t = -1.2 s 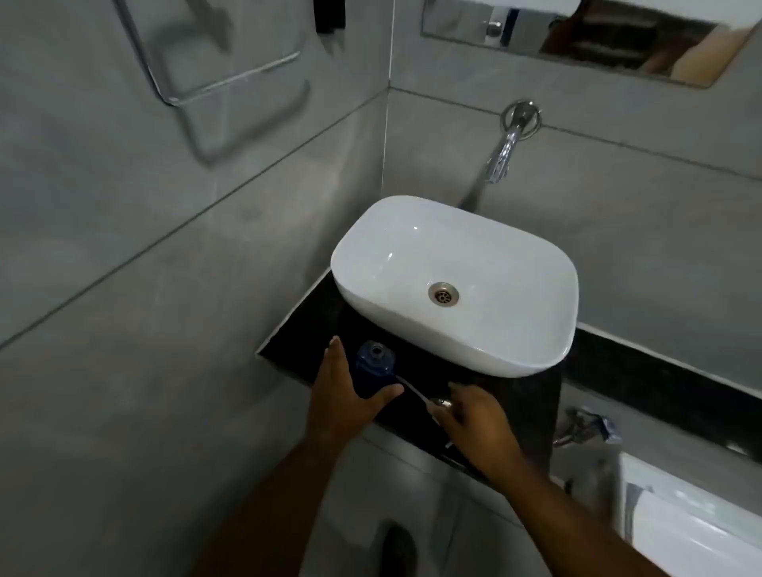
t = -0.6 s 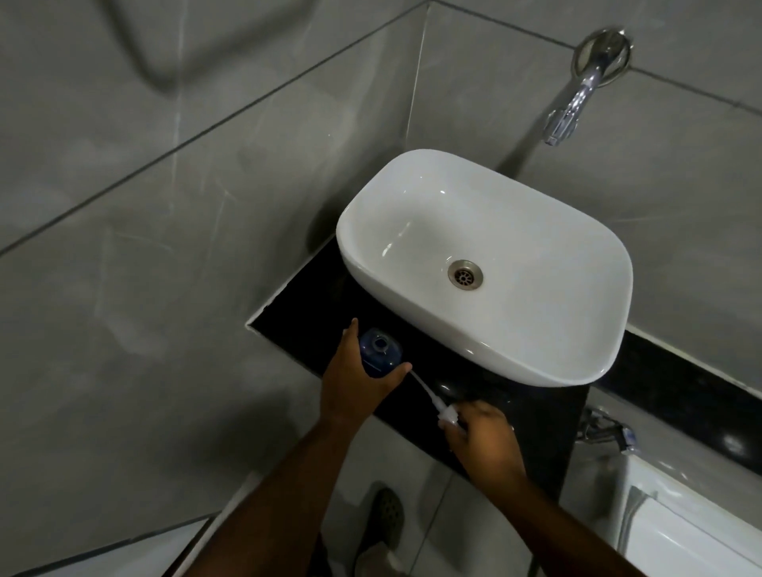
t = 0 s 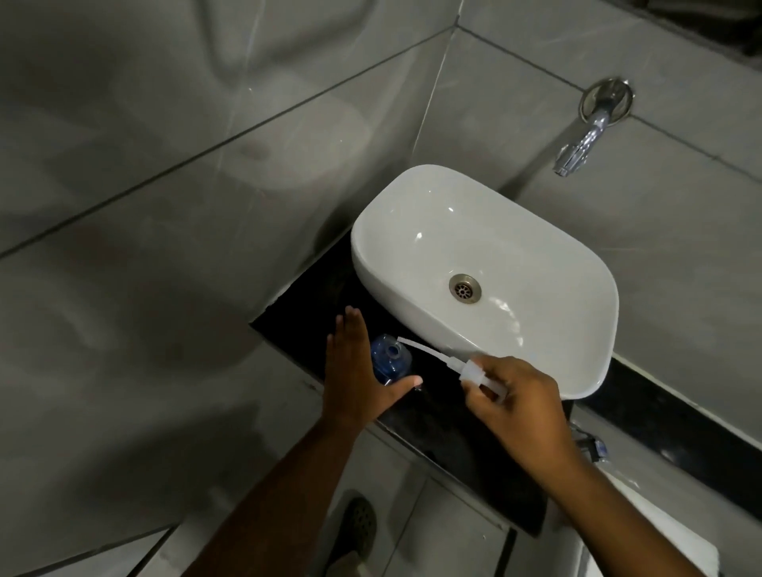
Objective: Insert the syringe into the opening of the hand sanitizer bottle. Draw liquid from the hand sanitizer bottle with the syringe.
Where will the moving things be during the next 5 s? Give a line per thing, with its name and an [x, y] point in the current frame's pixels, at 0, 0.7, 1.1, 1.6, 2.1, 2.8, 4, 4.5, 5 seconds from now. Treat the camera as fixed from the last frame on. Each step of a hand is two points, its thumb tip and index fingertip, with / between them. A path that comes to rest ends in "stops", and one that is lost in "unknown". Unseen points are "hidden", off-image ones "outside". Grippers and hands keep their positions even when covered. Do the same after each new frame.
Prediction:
white syringe-like pump with tube: [469, 371] [396, 343] [392, 344] [393, 348] [396, 342] stops
right hand: [467, 388]/[468, 369] [397, 351]/[397, 340] [383, 344]/[401, 344] [385, 351]/[384, 339] [385, 349]/[402, 350] [389, 353]/[392, 345] [396, 362]/[383, 335] [396, 362]/[388, 343] [374, 357]/[399, 352]

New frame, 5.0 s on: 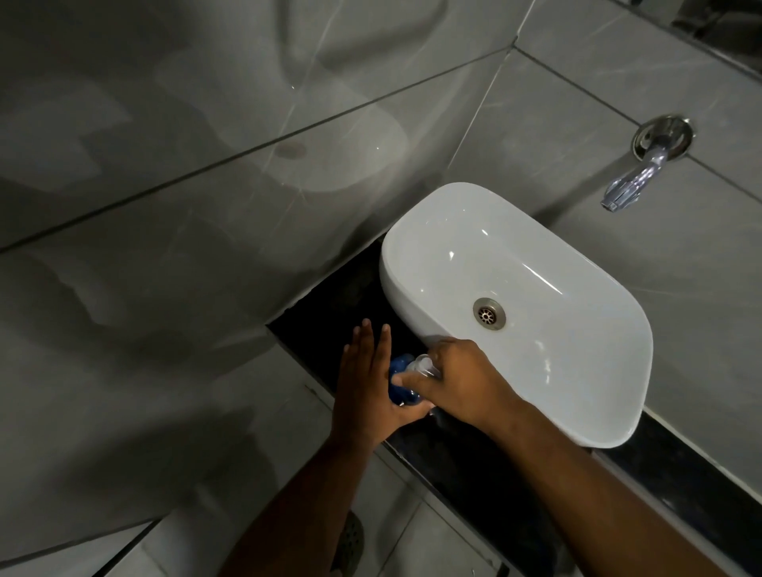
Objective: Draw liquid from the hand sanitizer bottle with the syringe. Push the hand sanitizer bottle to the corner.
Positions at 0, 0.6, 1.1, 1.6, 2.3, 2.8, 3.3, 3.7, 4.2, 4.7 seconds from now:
blue hand sanitizer bottle: [402, 379] [404, 381] [403, 379] [404, 380] [402, 378] [404, 379] [407, 382] [407, 380] [405, 386] [375, 357]
white syringe-like pump with tube: [421, 366] [422, 367] [422, 366] [422, 371] [422, 367] [421, 369] [418, 375] [420, 372] [421, 369] [391, 338]
left hand: [432, 407]/[384, 328] [435, 403]/[382, 326] [435, 401]/[380, 325] [435, 405]/[383, 325] [428, 398]/[394, 330] [429, 403]/[399, 351] [432, 400]/[402, 356] [432, 401]/[397, 353] [434, 420]/[378, 339] [350, 381]/[351, 334]
right hand: [396, 378]/[421, 375] [413, 381]/[418, 369] [398, 382]/[418, 373] [411, 385]/[408, 358] [409, 378]/[422, 371] [408, 381]/[414, 371] [434, 388]/[405, 350] [420, 374]/[416, 360] [433, 397]/[432, 354] [377, 385]/[382, 352]

